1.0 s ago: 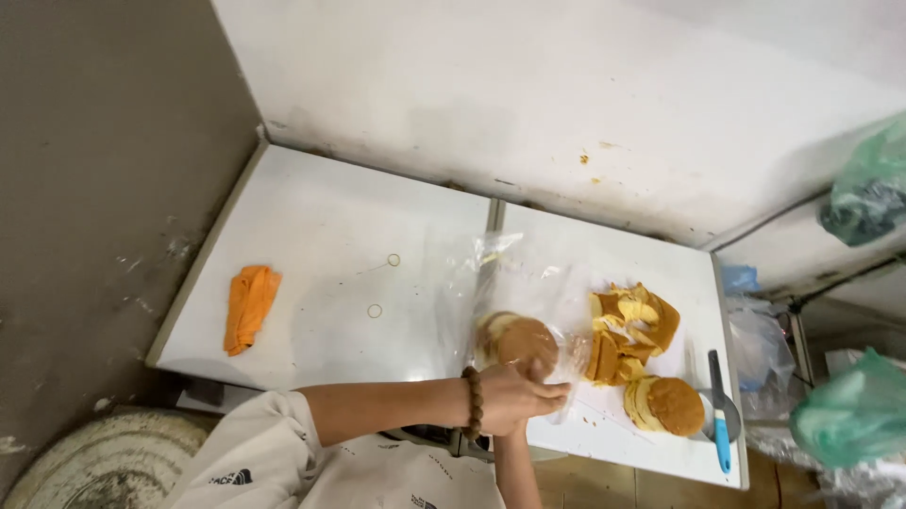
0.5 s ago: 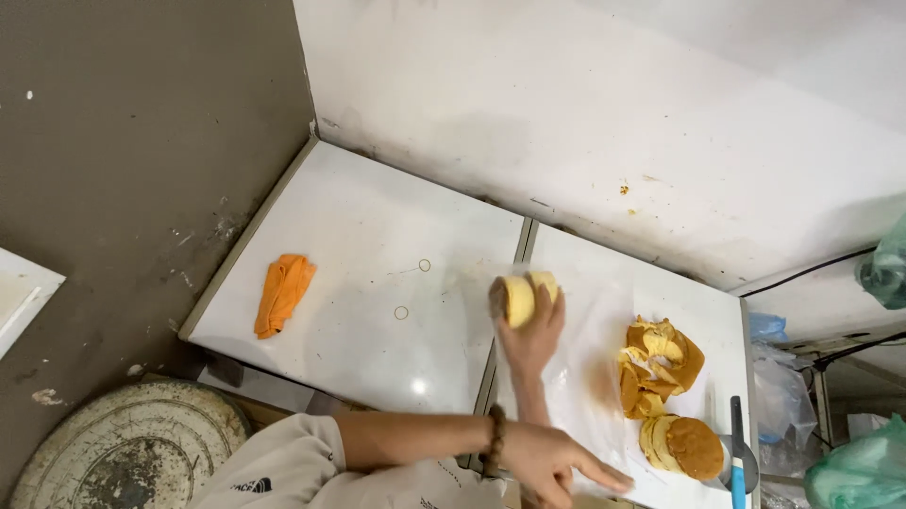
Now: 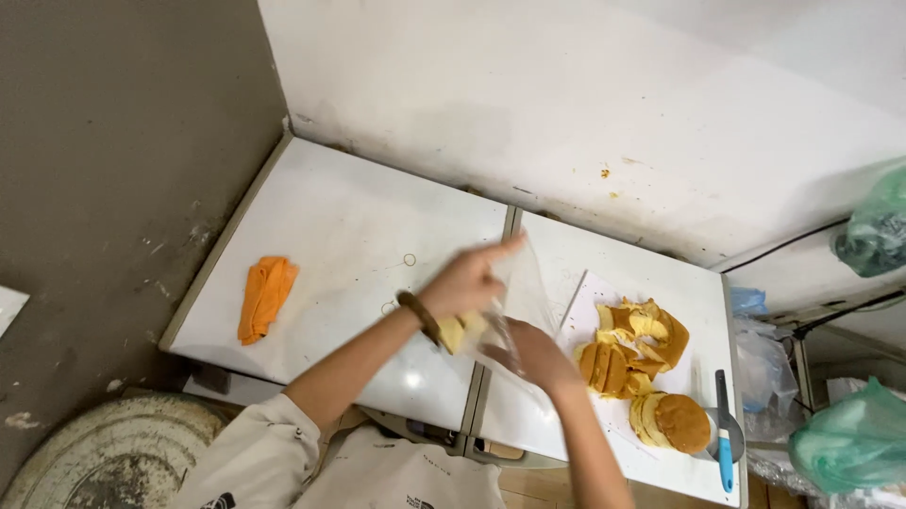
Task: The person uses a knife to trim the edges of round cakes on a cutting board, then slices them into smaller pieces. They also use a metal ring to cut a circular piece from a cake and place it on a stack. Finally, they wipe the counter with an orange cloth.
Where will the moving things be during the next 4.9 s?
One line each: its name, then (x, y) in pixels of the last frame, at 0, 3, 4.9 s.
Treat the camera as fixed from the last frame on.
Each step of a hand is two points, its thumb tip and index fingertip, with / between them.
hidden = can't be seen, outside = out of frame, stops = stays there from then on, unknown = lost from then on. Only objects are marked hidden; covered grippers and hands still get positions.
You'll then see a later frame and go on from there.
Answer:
clear plastic bag: (507, 311) (628, 242) (628, 242)
small stack of yellow sponge cake rounds: (460, 331) (597, 239) (597, 239)
orange wiping cloth: (266, 297) (266, 297) (337, 236)
left hand: (497, 288)/(525, 234) (473, 267)/(481, 245) (354, 250)/(350, 227)
right hand: (480, 350)/(487, 321) (556, 439)/(562, 425) unknown

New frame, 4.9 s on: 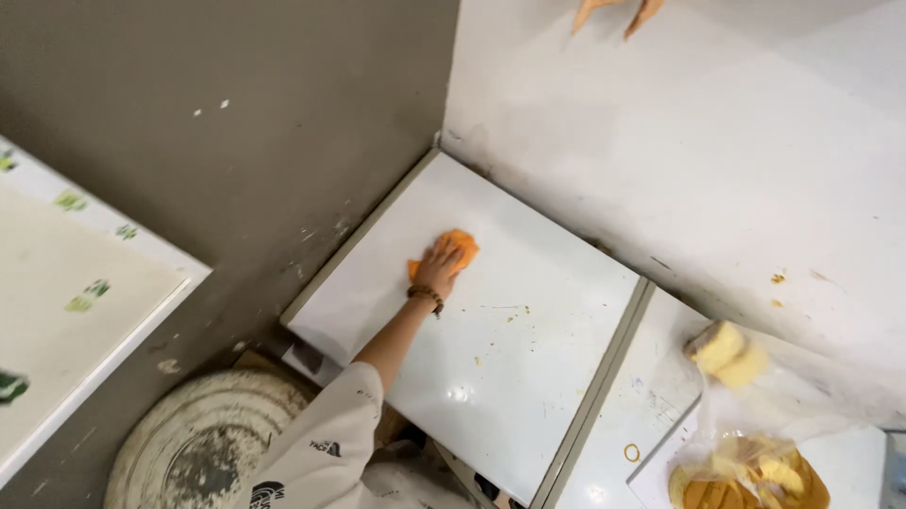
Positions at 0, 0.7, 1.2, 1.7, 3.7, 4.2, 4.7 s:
orange wiping cloth: (447, 254) outside (515, 417) outside hidden hidden hidden
left hand: (457, 268)/(459, 244) outside (483, 408)/(502, 386) outside outside outside outside

